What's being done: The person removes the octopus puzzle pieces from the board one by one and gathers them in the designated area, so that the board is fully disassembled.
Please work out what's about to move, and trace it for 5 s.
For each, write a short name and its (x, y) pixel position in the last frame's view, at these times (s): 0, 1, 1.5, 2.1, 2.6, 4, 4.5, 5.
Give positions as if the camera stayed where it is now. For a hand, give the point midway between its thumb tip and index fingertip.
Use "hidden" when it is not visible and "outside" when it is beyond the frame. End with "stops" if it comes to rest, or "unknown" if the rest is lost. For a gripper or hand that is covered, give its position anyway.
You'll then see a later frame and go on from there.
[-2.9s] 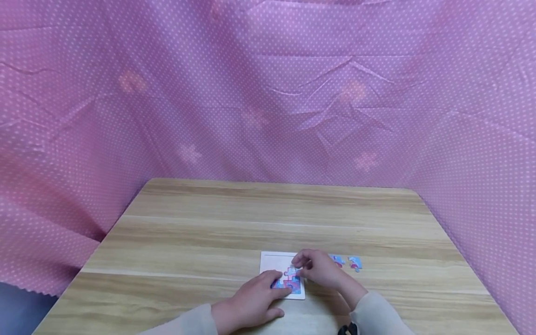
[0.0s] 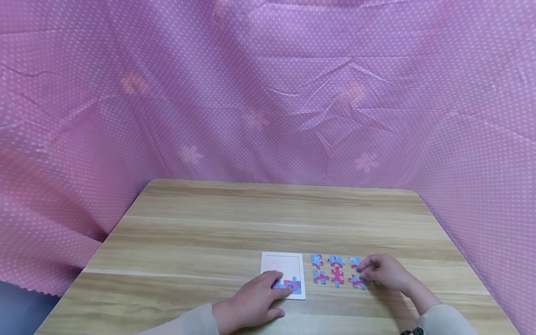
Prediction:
blue corner puzzle piece: (272, 283) (272, 283) (272, 283) (270, 284) (271, 288) (315, 291) (319, 292) (319, 295)
right hand: (355, 273) (287, 273) (270, 278) (267, 282) (269, 282) (312, 282) (317, 285) (310, 282)

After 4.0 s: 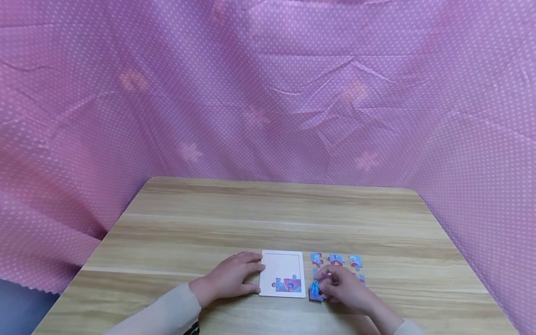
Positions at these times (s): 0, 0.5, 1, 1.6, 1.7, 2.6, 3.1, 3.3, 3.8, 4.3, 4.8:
blue and purple edge puzzle piece: (281, 285) (281, 285) (281, 285) (281, 285) (281, 285) (281, 286) (280, 286) (280, 287) (294, 280) (318, 286) (337, 296)
right hand: (313, 283) (318, 286) (311, 283) (283, 283) (282, 283) (282, 282) (282, 284) (280, 285) (294, 276) (318, 283) (337, 291)

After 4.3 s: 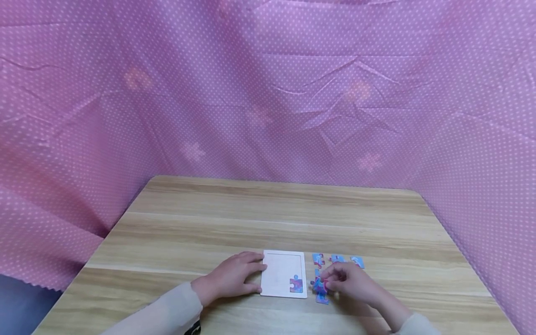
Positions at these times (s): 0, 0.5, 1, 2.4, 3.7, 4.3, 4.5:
blue and purple edge puzzle piece: (319, 286) (339, 296) (340, 296) hidden hidden (341, 298) (341, 298)
pink and blue corner puzzle piece: (296, 285) (296, 285) (296, 285) (296, 285) (296, 283) (316, 281) (327, 284)
right hand: (319, 282) (338, 291) (341, 293) (297, 277) (292, 279) (312, 275) (322, 279)

